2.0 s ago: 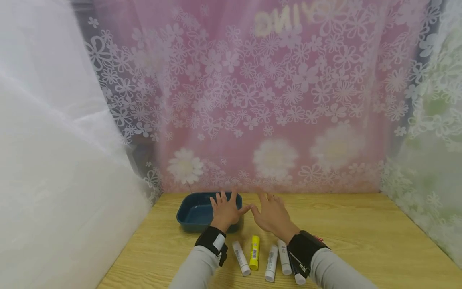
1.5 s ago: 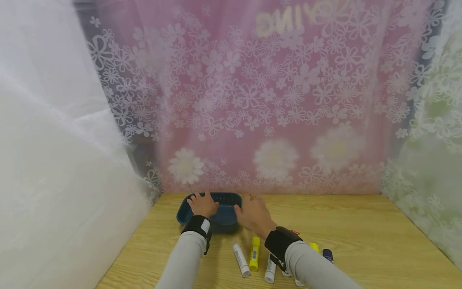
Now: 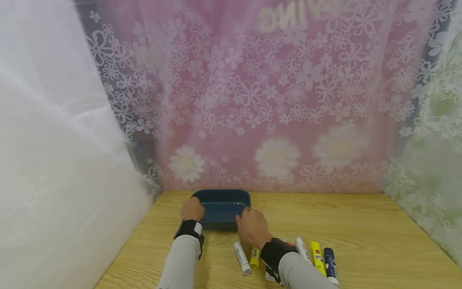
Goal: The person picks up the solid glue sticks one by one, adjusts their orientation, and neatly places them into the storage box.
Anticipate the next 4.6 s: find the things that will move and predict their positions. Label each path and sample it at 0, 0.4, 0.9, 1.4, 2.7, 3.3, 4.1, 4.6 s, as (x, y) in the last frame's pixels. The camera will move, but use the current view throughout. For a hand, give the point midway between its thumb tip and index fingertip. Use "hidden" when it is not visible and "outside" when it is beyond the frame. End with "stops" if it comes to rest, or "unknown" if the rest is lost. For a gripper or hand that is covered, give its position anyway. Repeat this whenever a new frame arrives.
dark teal storage box: (221, 209) (234, 208) (247, 207) (260, 207) (270, 213) stops
left hand: (204, 209) (212, 207) (223, 207) (231, 203) (240, 210) stops
right hand: (245, 213) (259, 216) (277, 214) (294, 207) (306, 216) stops

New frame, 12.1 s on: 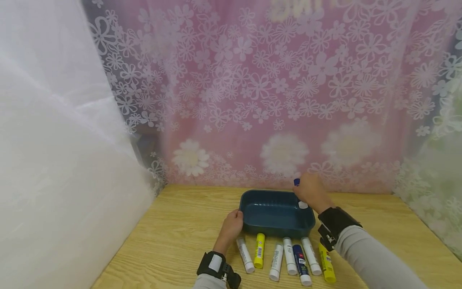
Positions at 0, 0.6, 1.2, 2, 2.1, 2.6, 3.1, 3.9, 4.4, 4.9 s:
navy glue stick with white base: (300, 194) (302, 212) hidden hidden hidden hidden hidden hidden hidden hidden
right hand: (302, 189) (300, 204) (298, 209) (297, 211) (297, 211) stops

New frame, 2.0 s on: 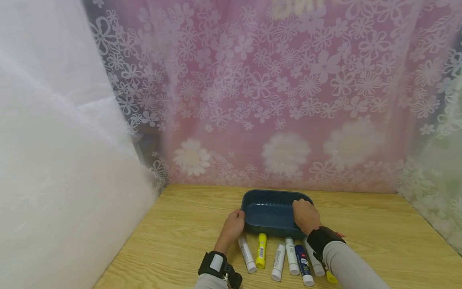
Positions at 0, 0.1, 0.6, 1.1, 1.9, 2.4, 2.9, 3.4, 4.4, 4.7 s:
right hand: (299, 211) (299, 211) (299, 210) (299, 210) (300, 208) (300, 208) (300, 207) (298, 204) (302, 191) (307, 192)

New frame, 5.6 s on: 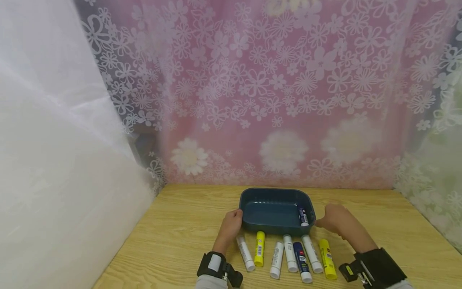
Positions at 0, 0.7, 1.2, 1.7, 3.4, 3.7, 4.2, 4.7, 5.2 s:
yellow glue stick: (327, 259) (327, 259) (328, 260) (328, 259) (328, 254) (328, 246) (326, 231) (318, 224) (314, 218)
right hand: (324, 220) (325, 239) (324, 246) (325, 249) (326, 243) (327, 235) (325, 223) (318, 218) (313, 214)

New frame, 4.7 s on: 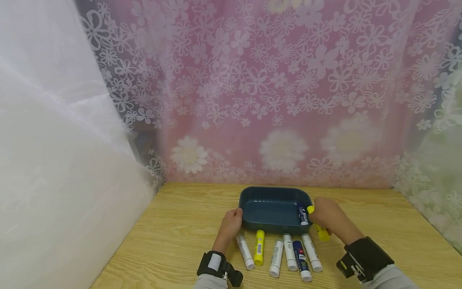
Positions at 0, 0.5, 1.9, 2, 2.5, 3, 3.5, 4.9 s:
yellow glue stick: (318, 223) (315, 217) (296, 201) (296, 202) (294, 207) (294, 211) (293, 214) hidden
right hand: (318, 217) (313, 213) (297, 194) (297, 194) (294, 200) (294, 205) stops

